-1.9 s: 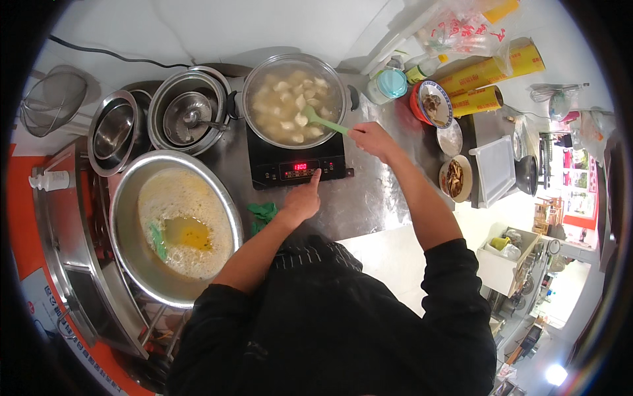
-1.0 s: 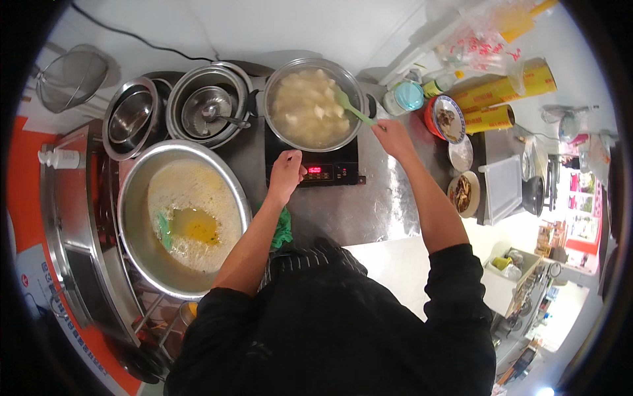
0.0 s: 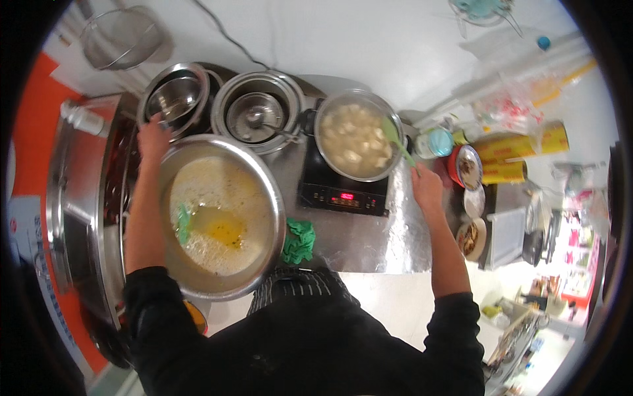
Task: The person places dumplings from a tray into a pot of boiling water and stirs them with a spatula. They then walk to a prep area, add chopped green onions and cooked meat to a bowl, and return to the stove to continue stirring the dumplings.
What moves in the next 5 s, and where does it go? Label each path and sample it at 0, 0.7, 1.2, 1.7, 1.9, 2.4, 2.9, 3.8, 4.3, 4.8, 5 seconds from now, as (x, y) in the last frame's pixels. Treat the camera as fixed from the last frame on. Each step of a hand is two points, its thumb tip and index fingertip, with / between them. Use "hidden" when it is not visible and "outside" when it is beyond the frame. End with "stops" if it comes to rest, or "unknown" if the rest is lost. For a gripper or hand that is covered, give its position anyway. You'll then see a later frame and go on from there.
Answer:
green plastic spatula: (400, 145) (377, 173) hidden hidden hidden hidden hidden hidden hidden hidden hidden
small stainless steel bowl: (174, 100) (177, 87) (88, 145) (68, 261) (74, 279) (71, 294) (65, 275) stops
left hand: (169, 129)/(162, 114) (167, 105)/(162, 102) (82, 163)/(84, 156) (71, 273)/(78, 273) (86, 287)/(86, 293) (83, 299)/(85, 306) (78, 280)/(78, 288) (76, 278)/(76, 285) (79, 281)/(78, 287) stops
right hand: (412, 169)/(416, 170) (380, 185)/(392, 182) (375, 266)/(379, 263) (94, 191)/(101, 194) (68, 219)/(73, 216) (65, 244)/(66, 238) (69, 248)/(71, 246) (66, 251)/(69, 248) stops

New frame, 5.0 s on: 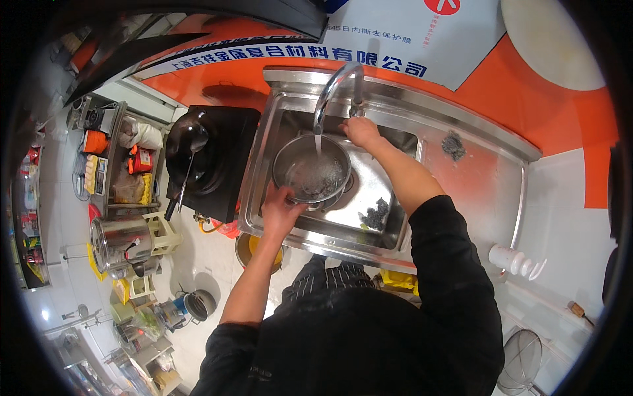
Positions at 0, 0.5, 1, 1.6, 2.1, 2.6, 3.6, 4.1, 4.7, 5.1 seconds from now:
small stainless steel bowl: (312, 169) (310, 178) (373, 276) outside outside hidden hidden hidden hidden hidden
left hand: (302, 205)/(291, 197) (293, 215)/(283, 202) (331, 277)/(334, 272) outside outside outside outside outside outside outside
right hand: (341, 128)/(344, 129) (341, 111)/(345, 118) (329, 340)/(334, 337) (262, 374)/(256, 366) (230, 366)/(224, 359) (232, 341)/(231, 334) (180, 347)/(181, 345) (145, 374)/(144, 371) (143, 359)/(142, 356) (159, 385)/(158, 384)

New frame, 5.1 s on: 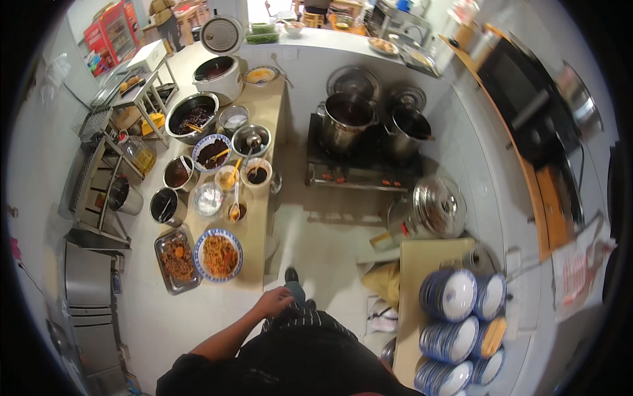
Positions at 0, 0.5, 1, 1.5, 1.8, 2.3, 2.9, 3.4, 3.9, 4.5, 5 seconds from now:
blue-and-white patterned bowl: (459, 295) (459, 295) (459, 295) (459, 295) (457, 298) (467, 294) (452, 213) (328, 107) (278, 74) (259, 38) (252, 29)
left hand: (292, 299)/(288, 294) (292, 194)/(291, 191) (280, 140)/(280, 141) (335, 141)/(334, 143) (383, 176)/(380, 176) (446, 276)/(439, 274) (439, 205)/(438, 212) (311, 113)/(317, 118) (254, 100)/(262, 102) (241, 58)/(248, 60) (234, 49)/(241, 52)
right hand: (380, 349)/(381, 352) (387, 187)/(390, 193) (358, 136)/(363, 143) (414, 286)/(407, 288) (442, 329)/(433, 331) (449, 324)/(439, 327) (450, 252)/(445, 252) (389, 124)/(390, 130) (301, 35)/(308, 39) (275, 18)/(279, 22) (275, 18)/(278, 20)

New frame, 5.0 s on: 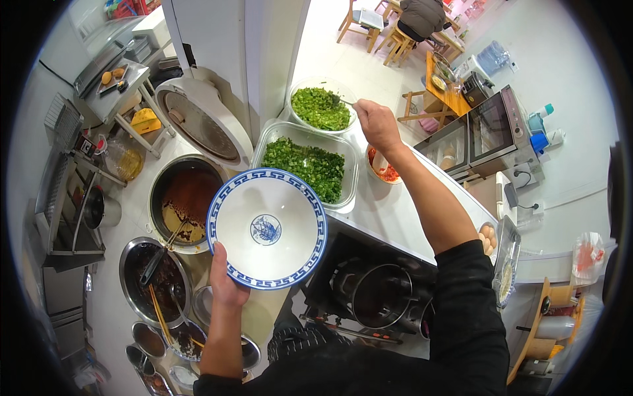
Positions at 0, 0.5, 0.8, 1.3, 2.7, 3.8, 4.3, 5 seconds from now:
blue-and-white patterned bowl: (266, 229) (274, 214) (283, 199) (303, 159) (301, 166) (276, 230) (244, 313) (265, 384)
metal serving spoon: (345, 102) (342, 111) (345, 111) (354, 112) (365, 114) (337, 162) (349, 186) (349, 186)
left hand: (215, 244)/(237, 223) (217, 223)/(244, 206) (224, 207)/(249, 191) (260, 163)/(277, 155) (248, 179)/(269, 165) (229, 242)/(249, 224) (214, 319)/(233, 303) (243, 394)/(249, 377)
right hand: (357, 103)/(364, 109) (357, 106)/(356, 112) (366, 109)/(367, 113) (388, 116)/(387, 130) (402, 133)/(392, 137) (377, 173)/(368, 180) (374, 200)/(370, 200) (274, 267)/(273, 255)

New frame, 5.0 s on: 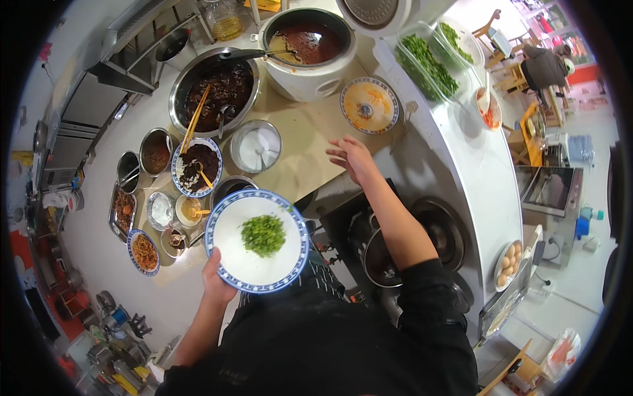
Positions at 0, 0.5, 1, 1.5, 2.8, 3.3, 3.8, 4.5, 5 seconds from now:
blue-and-white patterned bowl: (257, 241) (224, 275) (212, 260) (309, 201) (320, 166) stops
black-handled wire skimmer: (265, 52) (265, 52) (265, 52) (265, 52) (346, 70) (347, 77) (338, 68) (353, 62) (329, 80)
rectangular steel tray of cooked meat: (123, 212) (123, 212) (123, 212) (123, 212) (123, 212) (139, 205) (122, 211) (163, 99) (261, 65)
left hand: (215, 248)/(235, 235) (204, 291)/(220, 276) (208, 267)/(222, 254) (292, 209)/(299, 205) (157, 228)/(165, 231) (132, 235)/(136, 238) (118, 240)/(119, 240) (133, 148)/(135, 138) (228, 96)/(229, 91)
right hand: (341, 141)/(343, 136) (340, 91)/(336, 90) (348, 95)/(349, 88) (312, 87)/(309, 95) (348, 96)/(347, 80) (347, 108)/(351, 88) (336, 110)/(350, 91) (364, 102)/(369, 97) (357, 132)/(363, 117)

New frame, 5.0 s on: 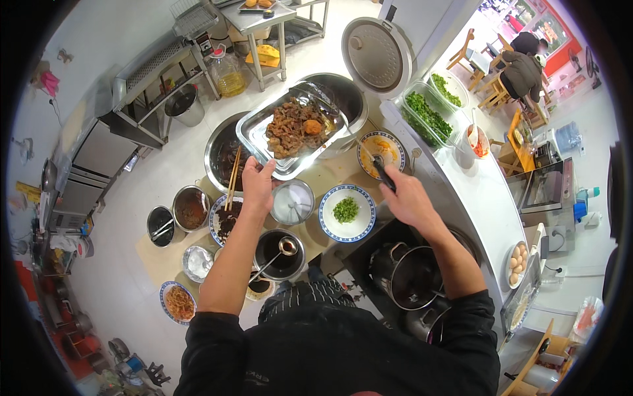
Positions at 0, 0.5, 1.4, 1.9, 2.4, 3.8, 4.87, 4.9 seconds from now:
black-handled wire skimmer: (359, 145) (353, 135) (361, 137) (355, 136) (344, 140) (351, 140) (339, 142) (339, 142)
rectangular steel tray of cooked meat: (293, 130) (290, 127) (290, 131) (284, 132) (284, 136) (276, 136) (268, 139) (269, 138)
left hand: (272, 159)/(271, 155) (275, 153)/(274, 148) (270, 160)/(269, 154) (265, 161)/(265, 156) (262, 163)/(262, 159) (253, 167)/(251, 165) stops
right hand: (385, 184)/(388, 171) (379, 176)/(380, 170) (396, 176)/(390, 167) (384, 179)/(385, 175) (375, 185)/(373, 175) (382, 187)/(383, 183) (370, 191)/(369, 185) (370, 191)/(370, 186)

